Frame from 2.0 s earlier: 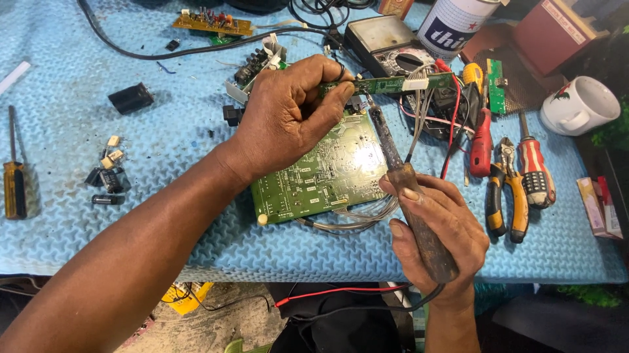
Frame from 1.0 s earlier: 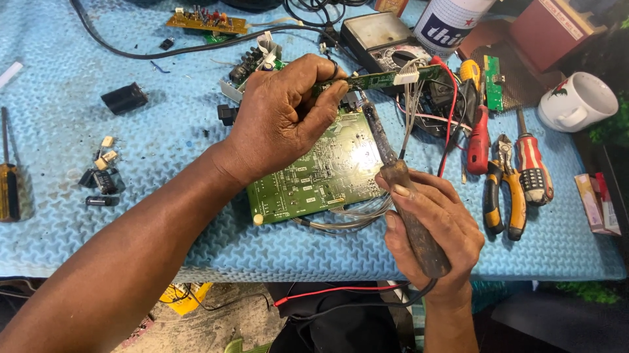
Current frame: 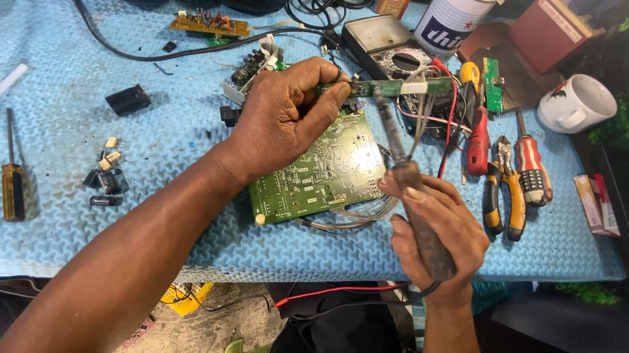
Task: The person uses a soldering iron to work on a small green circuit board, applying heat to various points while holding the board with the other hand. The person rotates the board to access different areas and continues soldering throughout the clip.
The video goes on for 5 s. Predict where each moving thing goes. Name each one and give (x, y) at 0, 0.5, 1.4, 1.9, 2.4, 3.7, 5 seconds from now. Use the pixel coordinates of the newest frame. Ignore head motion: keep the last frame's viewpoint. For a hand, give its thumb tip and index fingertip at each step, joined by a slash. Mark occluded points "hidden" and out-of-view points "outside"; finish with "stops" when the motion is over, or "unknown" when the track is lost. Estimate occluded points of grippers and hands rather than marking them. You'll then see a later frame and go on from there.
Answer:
soldering iron with wooden handle: (412, 188) (413, 190) (434, 182) (473, 181) (428, 177) (441, 229) (418, 236)
small narrow green circuit board: (389, 88) (389, 87) (372, 106) (375, 128) (365, 141) (349, 166) (352, 167)
left hand: (342, 99)/(349, 92) (339, 97)/(349, 90) (347, 95)/(350, 78) (357, 113)/(352, 106) (351, 114)/(370, 70) (350, 138)/(365, 122) (350, 140)/(366, 114)
right hand: (393, 225)/(404, 198) (396, 228)/(408, 199) (400, 225)/(427, 199) (429, 215)/(467, 204) (385, 218)/(424, 190) (440, 256)/(452, 229) (414, 255)/(423, 230)

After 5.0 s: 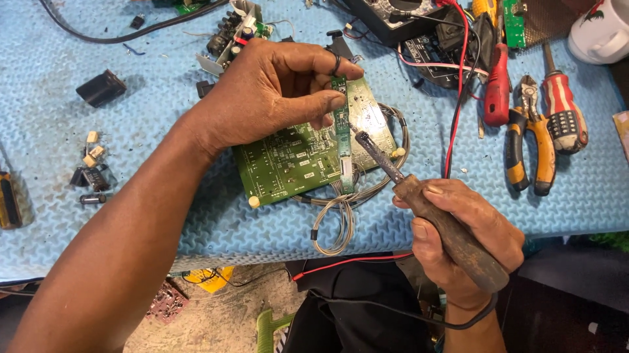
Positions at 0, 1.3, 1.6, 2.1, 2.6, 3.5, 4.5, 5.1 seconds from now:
left hand: (337, 102)/(353, 68) (336, 105)/(348, 72) (336, 104)/(347, 74) (336, 104)/(348, 71) (336, 104)/(349, 70) (337, 105)/(347, 74) (335, 107)/(347, 74) (339, 106)/(337, 90)

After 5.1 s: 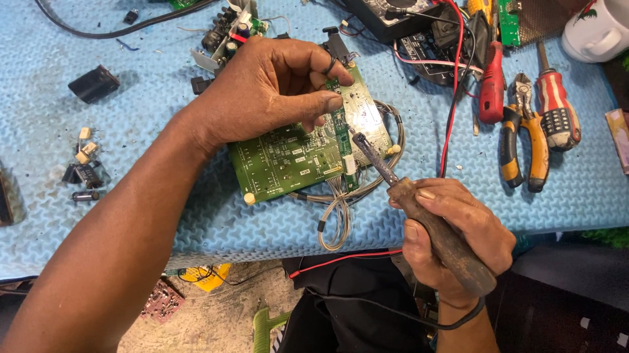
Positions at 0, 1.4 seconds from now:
left hand: (336, 103)/(334, 87) (338, 106)/(349, 83)

